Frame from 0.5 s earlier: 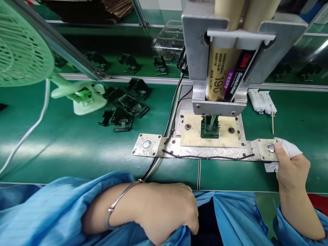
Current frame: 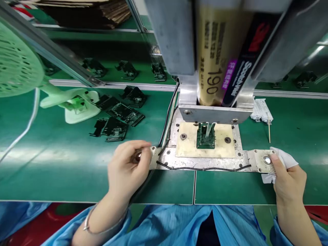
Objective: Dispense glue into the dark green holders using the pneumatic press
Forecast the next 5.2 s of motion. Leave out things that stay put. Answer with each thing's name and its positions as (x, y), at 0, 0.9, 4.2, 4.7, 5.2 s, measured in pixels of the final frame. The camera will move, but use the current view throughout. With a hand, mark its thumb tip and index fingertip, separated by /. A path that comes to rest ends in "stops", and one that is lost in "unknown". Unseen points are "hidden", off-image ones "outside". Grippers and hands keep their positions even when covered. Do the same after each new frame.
dark green holder: (206, 137) (204, 144) hidden hidden hidden
white wiping cloth: (281, 163) (279, 163) hidden hidden (277, 170)
left hand: (146, 148)/(149, 148) (210, 145)/(206, 141) unknown

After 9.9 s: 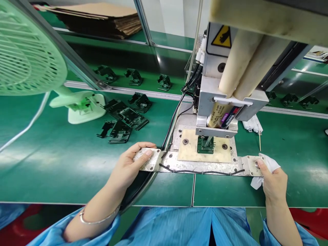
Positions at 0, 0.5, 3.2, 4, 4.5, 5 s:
dark green holder: hidden hidden (173, 133) (206, 141) stops
left hand: (153, 150)/(153, 148) (154, 147)/(154, 137) (185, 141)/(178, 134) (210, 150)/(203, 132) (184, 146)/(178, 121) (207, 177)/(207, 156)
right hand: (256, 159)/(260, 160) (256, 159)/(260, 160) (254, 160)/(253, 168) (256, 159)/(253, 158) (255, 159)/(255, 161) (255, 159)/(260, 167)

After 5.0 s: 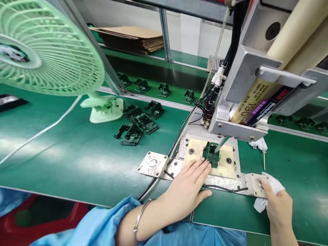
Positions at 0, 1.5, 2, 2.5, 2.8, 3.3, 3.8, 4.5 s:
left hand: (210, 190)/(211, 168) (157, 154)/(157, 150) (161, 154)/(157, 150) (161, 155)/(157, 150) (161, 155)/(157, 150) stops
right hand: (260, 178)/(264, 187) (262, 178)/(265, 184) (265, 179)/(269, 176) (264, 179)/(269, 176) (265, 179)/(270, 177) (263, 180)/(267, 178) (264, 179)/(266, 179) (261, 178)/(265, 181)

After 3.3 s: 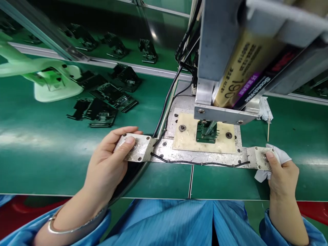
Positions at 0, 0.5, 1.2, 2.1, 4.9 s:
dark green holder: (207, 132) (207, 132) (207, 132) (204, 144) hidden
left hand: (138, 136)/(136, 130) (137, 135)/(137, 129) (136, 136)/(137, 129) (213, 140)/(209, 141) unknown
right hand: (265, 152)/(268, 150) (265, 151)/(266, 151) (263, 151)/(265, 152) (260, 151)/(262, 154) unknown

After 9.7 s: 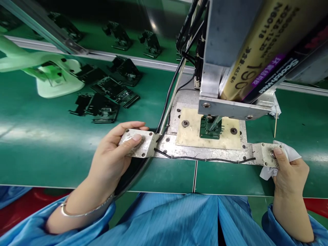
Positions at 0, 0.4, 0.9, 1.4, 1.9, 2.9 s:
left hand: (145, 135)/(142, 124) (145, 135)/(142, 124) (145, 135)/(142, 124) (145, 136)/(142, 124) (145, 136)/(143, 124) (144, 133)/(137, 118)

